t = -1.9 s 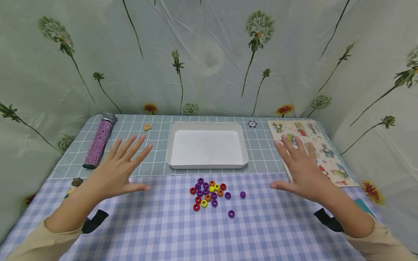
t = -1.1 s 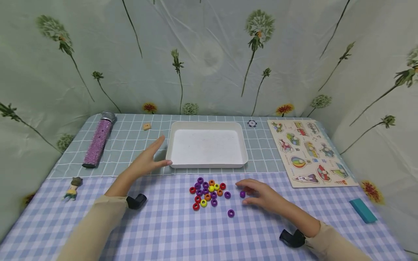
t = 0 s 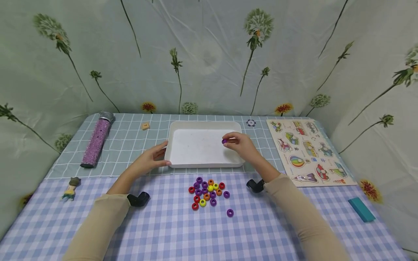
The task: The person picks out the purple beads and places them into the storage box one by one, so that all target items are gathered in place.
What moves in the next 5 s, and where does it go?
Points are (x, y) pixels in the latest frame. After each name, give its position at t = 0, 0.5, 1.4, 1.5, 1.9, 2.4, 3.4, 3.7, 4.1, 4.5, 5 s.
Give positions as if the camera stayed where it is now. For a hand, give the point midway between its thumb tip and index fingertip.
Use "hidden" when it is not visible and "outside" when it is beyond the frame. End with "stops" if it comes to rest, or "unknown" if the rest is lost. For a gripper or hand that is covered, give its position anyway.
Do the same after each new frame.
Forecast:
purple bead: (227, 194) (227, 194) (227, 194) (226, 195) (226, 182) (220, 152) stops
purple bead: (230, 212) (230, 212) (230, 212) (230, 212) (230, 212) (230, 212) (230, 212) (230, 212) (229, 211) (228, 159) (220, 147)
right hand: (222, 142) (216, 146) (225, 194) (223, 197) (224, 183) (218, 152) (223, 184) (225, 210) (225, 214) (225, 161) (218, 147)

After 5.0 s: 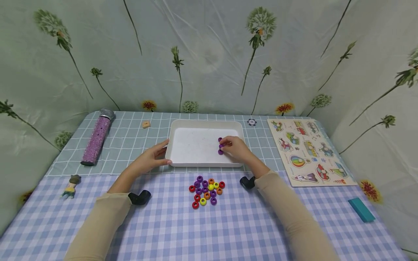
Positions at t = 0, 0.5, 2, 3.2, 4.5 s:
purple bead: (214, 201) (214, 201) (219, 170) (217, 151) (217, 151)
right hand: (218, 146) (217, 148) (217, 171) (213, 167) (209, 187)

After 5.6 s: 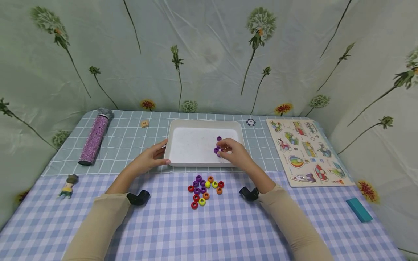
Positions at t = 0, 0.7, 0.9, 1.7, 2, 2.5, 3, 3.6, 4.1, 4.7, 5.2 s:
purple bead: (199, 178) (198, 179) (199, 180) (218, 146) (219, 147) (219, 146) stops
purple bead: (202, 183) (202, 183) (202, 183) (202, 183) (202, 183) (202, 183) (202, 183) (205, 174) (217, 147) (218, 149) (219, 152)
right hand: (215, 150) (195, 181) (195, 182) (215, 148) (217, 150) (214, 153) (202, 181) (201, 175) (214, 148) (213, 148) (195, 173)

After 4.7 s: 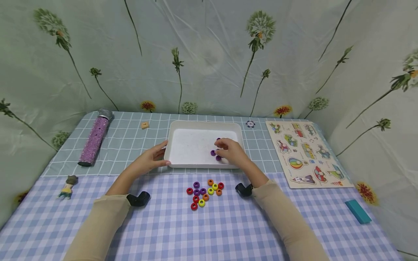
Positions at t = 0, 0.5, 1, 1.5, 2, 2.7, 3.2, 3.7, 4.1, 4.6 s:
purple bead: (196, 185) (196, 185) (196, 185) (208, 154) (218, 150) stops
purple bead: (203, 191) (203, 191) (203, 191) (203, 191) (203, 191) (203, 191) (203, 191) (203, 191) (207, 169) (218, 151)
right hand: (213, 149) (195, 174) (192, 185) (206, 156) (215, 152) (211, 155) (201, 188) (199, 193) (204, 171) (217, 151)

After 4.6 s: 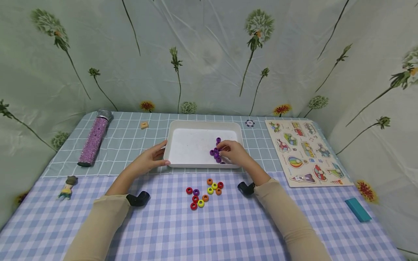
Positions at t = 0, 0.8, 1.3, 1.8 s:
purple bead: (196, 192) (196, 192) (195, 193) (204, 165)
right hand: (216, 151) (195, 182) (191, 196) (199, 170)

